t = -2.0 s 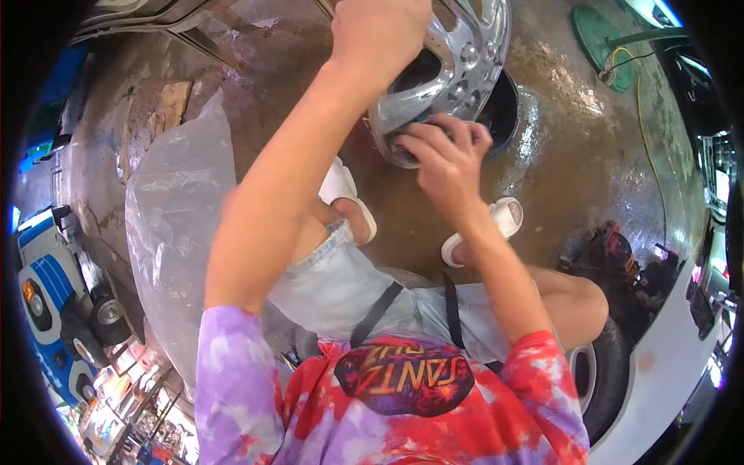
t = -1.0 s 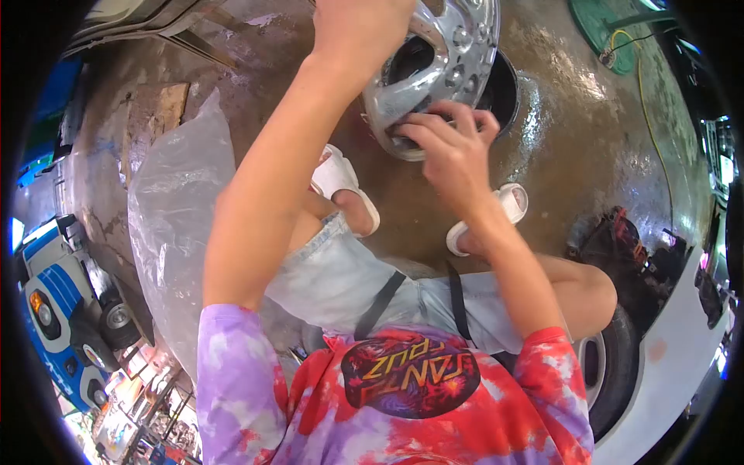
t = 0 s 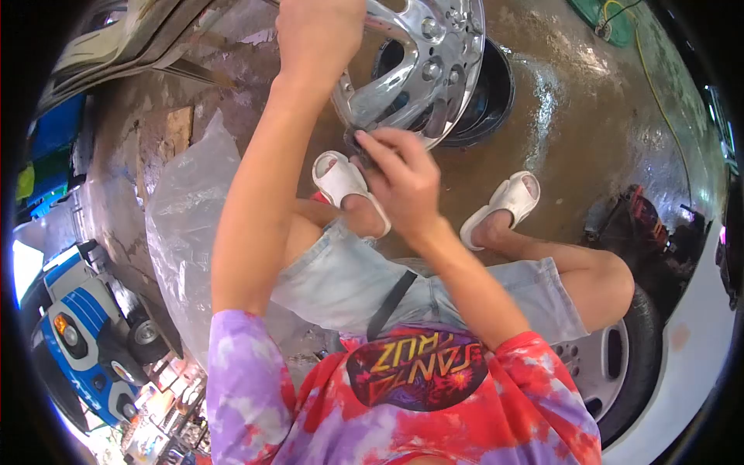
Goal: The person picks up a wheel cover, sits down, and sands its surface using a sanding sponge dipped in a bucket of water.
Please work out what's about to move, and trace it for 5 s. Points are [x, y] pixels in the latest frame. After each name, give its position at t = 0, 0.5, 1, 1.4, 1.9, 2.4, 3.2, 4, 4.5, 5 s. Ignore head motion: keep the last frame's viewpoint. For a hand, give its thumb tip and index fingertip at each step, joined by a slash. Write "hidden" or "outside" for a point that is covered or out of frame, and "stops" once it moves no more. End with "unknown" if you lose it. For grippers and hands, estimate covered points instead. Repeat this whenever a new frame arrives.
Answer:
chrome wheel cover: [418, 51] [415, 49] [420, 54] [416, 51] [418, 32] [434, 22] [421, 43] [409, 39] [405, 41] [401, 43]
small dark sanding sponge: [355, 142] [387, 165] [342, 107] [348, 110] [353, 116] [389, 20] [422, 28] [447, 60] [460, 47] [455, 54]
left hand: outside outside outside outside outside outside outside outside outside outside/[323, 14]
right hand: [384, 166]/[367, 139] [403, 180]/[389, 153] [362, 143]/[347, 109] [360, 136]/[351, 102] [362, 124]/[351, 99] [373, 6]/[377, 7] [437, 44]/[423, 14] [460, 73]/[454, 54] [465, 60]/[460, 41] [468, 70]/[456, 52]

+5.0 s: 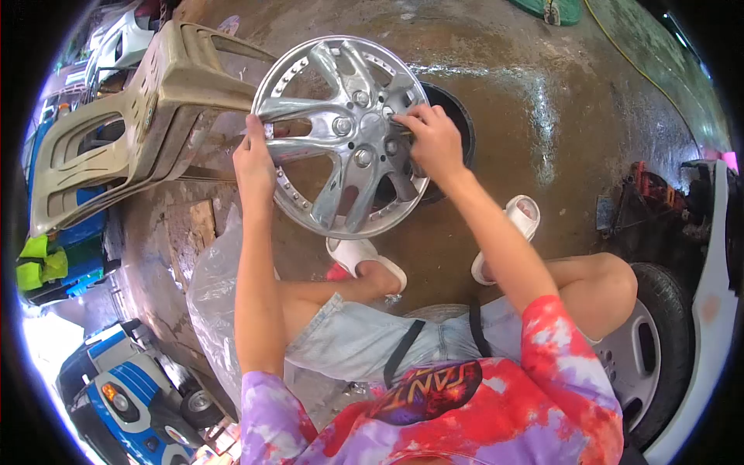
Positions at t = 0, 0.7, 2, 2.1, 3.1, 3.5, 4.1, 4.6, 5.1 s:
chrome wheel cover: [345, 135] [344, 136] [330, 137] [331, 137] [334, 137] [335, 141] [339, 138] [340, 128] [336, 129]
small dark sanding sponge: [399, 122] [418, 112] [416, 110] [415, 104] [397, 107] [391, 102] [422, 88] [397, 91] [393, 92]
left hand: [251, 116]/[277, 128] [256, 110]/[277, 129] [259, 103]/[269, 112] [260, 103]/[270, 113] [265, 110]/[273, 117] [263, 119]/[272, 125] [263, 115]/[274, 123] stops
right hand: [415, 133]/[398, 120] [430, 120]/[418, 108] [432, 118]/[414, 108] [432, 112]/[414, 102] [399, 118]/[395, 108] [389, 115]/[388, 103] [432, 95]/[414, 82] [414, 99]/[393, 84] [407, 101]/[387, 88]

